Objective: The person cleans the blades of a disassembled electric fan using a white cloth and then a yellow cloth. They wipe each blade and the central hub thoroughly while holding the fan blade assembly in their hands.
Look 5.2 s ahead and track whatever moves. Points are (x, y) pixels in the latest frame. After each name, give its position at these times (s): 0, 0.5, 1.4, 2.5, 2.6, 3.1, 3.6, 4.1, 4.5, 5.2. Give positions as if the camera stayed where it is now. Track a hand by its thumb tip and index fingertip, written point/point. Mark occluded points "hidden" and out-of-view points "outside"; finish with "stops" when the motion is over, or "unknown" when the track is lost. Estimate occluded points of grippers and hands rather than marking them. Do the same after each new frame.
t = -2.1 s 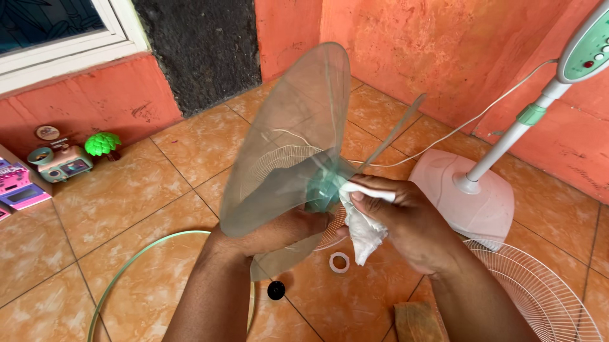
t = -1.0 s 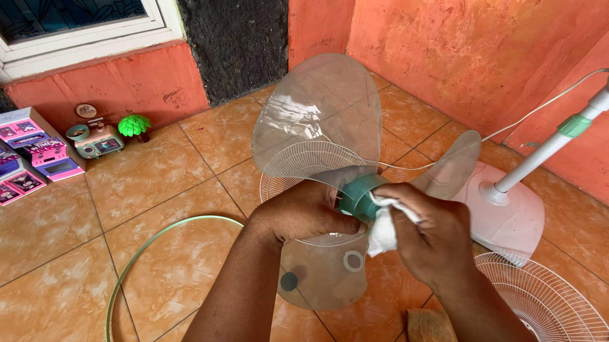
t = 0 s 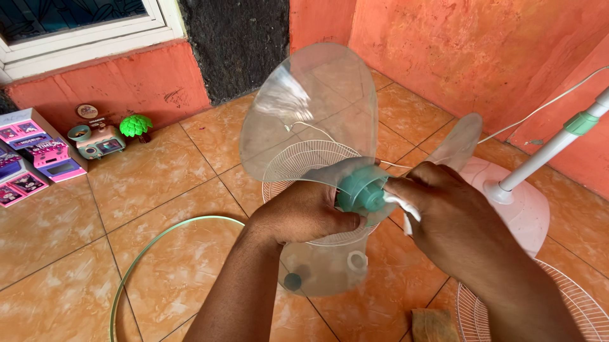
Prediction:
translucent fan blade assembly with green hub: (362, 190) (383, 182) (383, 166) (394, 174) (396, 175) (403, 166) (399, 167) (406, 171) (411, 182) (389, 191)
white cloth: (404, 209) (444, 188) (456, 186) (464, 186) (473, 182) (455, 188) (452, 188) (584, 154) (522, 182) (440, 195)
left hand: (366, 226)/(378, 161) (381, 218)/(384, 192) (390, 199)/(373, 138) (396, 214)/(380, 137) (398, 216)/(384, 139) (420, 206)/(384, 129) (418, 204)/(390, 132) (393, 194)/(392, 167) (382, 186)/(408, 197) (367, 175)/(400, 182)
right hand: (404, 217)/(383, 192) (434, 194)/(435, 167) (443, 188)/(431, 165) (448, 195)/(451, 181) (473, 183)/(473, 159) (421, 185)/(425, 171) (419, 186)/(421, 177) (585, 138)/(599, 123) (525, 166)/(517, 138) (443, 179)/(444, 152)

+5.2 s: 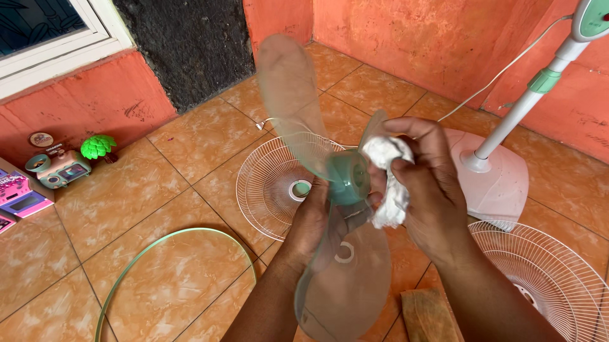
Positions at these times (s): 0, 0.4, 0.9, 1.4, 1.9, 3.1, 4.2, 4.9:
translucent fan blade assembly with green hub: (347, 178) (362, 187) (353, 185) (362, 200) (317, 256) (353, 262) (336, 220) (356, 222)
white cloth: (388, 178) (383, 167) (366, 204) (441, 233) (463, 293) outside hidden hidden
yellow cloth: (427, 316) (427, 316) (427, 316) (427, 316) (427, 316) (419, 280) (525, 212) (518, 157)
left hand: (320, 165)/(360, 167) (338, 170)/(371, 182) (331, 160)/(370, 170) (337, 185)/(370, 186) (338, 262)/(311, 233) (379, 273)/(342, 242) (362, 236)/(311, 201) (334, 209)/(371, 220)
right hand: (390, 160)/(390, 130) (378, 158)/(379, 150) (363, 204)/(359, 192) (449, 213)/(443, 208) (477, 274)/(472, 268) (386, 326)/(390, 278) (548, 206)/(519, 190) (580, 174)/(533, 158)

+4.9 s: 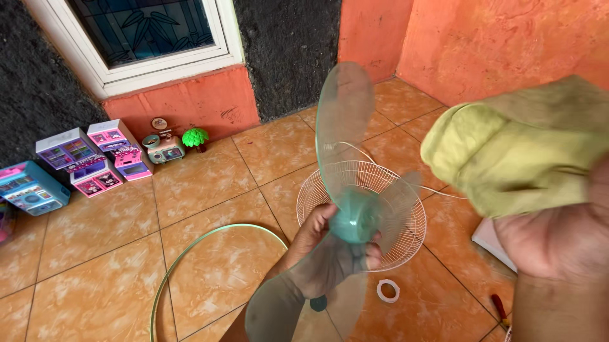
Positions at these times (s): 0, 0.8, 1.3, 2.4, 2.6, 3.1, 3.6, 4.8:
translucent fan blade assembly with green hub: (355, 215) (287, 220) (318, 229) (342, 248) (307, 263) (340, 249) (299, 249) (311, 251)
yellow cloth: (519, 147) (178, 222) (320, 112) (295, 119) (214, 267) (300, 115) (197, 270) (216, 174)
left hand: (330, 202)/(371, 212) (285, 168)/(331, 180) (274, 196)/(336, 208) (312, 210)/(360, 249) (299, 207)/(350, 242) (311, 210)/(356, 255) (292, 214)/(325, 212) (309, 196)/(338, 202)
right hand: outside/(556, 141) (298, 219)/(209, 189) (325, 166)/(317, 124) (308, 147)/(314, 81) (285, 254)/(215, 251) (299, 144)/(307, 87) (263, 277)/(238, 217) (261, 183)/(230, 150)

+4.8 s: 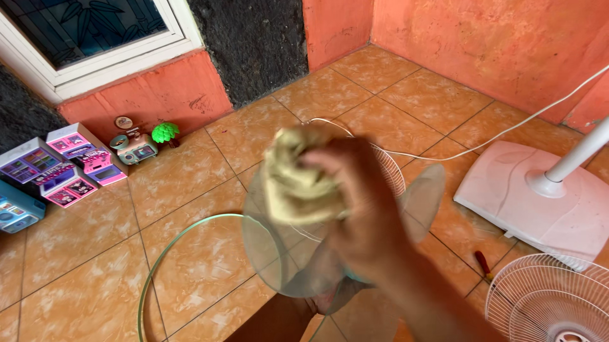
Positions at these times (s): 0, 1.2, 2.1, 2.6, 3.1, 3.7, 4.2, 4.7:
translucent fan blade assembly with green hub: (347, 266) (358, 238) (348, 205) (377, 213) (310, 194) (327, 207) (305, 220) (307, 205)
yellow cloth: (302, 178) (355, 190) (344, 210) (527, 43) (296, 198) (296, 54) (306, 196) (425, 148)
left hand: (352, 213)/(378, 223) (348, 215)/(363, 193) (361, 221)/(360, 195) (375, 213)/(340, 183) (312, 201)/(324, 154) (332, 218)/(318, 134) (299, 224)/(312, 178) (303, 217)/(303, 186)
right hand: (320, 193)/(306, 159) (356, 198)/(360, 155) (358, 214)/(348, 173) (502, 74)/outside (332, 215)/(262, 190) (316, 95)/(272, 20) (345, 211)/(276, 192) (446, 149)/(412, 102)

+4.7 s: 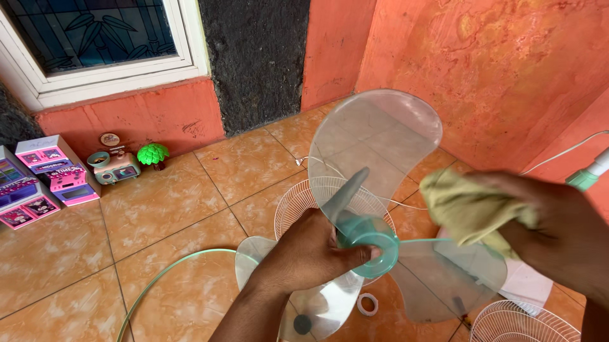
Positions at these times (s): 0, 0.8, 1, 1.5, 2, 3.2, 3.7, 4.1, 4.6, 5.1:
translucent fan blade assembly with green hub: (368, 247) (400, 266) (410, 279) (407, 267) (394, 246) (416, 275) (419, 270) (415, 270) (396, 239) (395, 227)
yellow cloth: (471, 211) (495, 105) (367, 255) (453, 197) (473, 225) (526, 105) (471, 138) (394, 208) (586, 130) (488, 232)
left hand: (372, 259)/(358, 228) (411, 276)/(395, 202) (418, 286)/(400, 243) (416, 276)/(411, 238) (405, 255)/(401, 222) (425, 284)/(412, 275) (427, 282)/(413, 276) (428, 276)/(422, 248) (405, 243)/(400, 225) (393, 229)/(383, 207)
right hand: (488, 214)/(462, 174) (476, 110)/(519, 78) (385, 233)/(383, 208) (431, 207)/(422, 177) (476, 233)/(463, 187) (476, 116)/(489, 101) (482, 134)/(488, 111) (409, 207)/(410, 183) (558, 129)/(567, 110) (497, 223)/(498, 194)

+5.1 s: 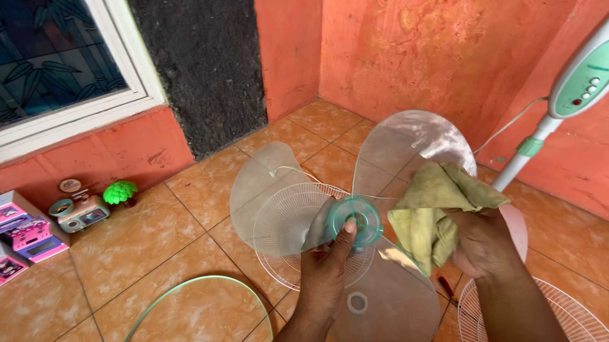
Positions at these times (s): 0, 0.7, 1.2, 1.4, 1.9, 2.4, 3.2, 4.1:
translucent fan blade assembly with green hub: (354, 222) (367, 240) (360, 256) (359, 261) (372, 268) (377, 276) (378, 263) (385, 273)
yellow cloth: (440, 211) (436, 207) (438, 192) (380, 243) (430, 164) (467, 136) (428, 216) (510, 124)
left hand: (350, 225)/(342, 206) (385, 289)/(339, 186) (369, 290)/(334, 198) (368, 295)/(336, 205) (377, 307)/(352, 204) (383, 316)/(357, 208) (391, 300)/(352, 197) (392, 309)/(374, 249)
right hand: (445, 202)/(443, 174) (437, 192)/(434, 172) (452, 184)/(457, 176) (378, 248)/(384, 216) (440, 157)/(446, 144) (464, 131)/(479, 124) (427, 212)/(434, 191) (517, 119)/(533, 116)

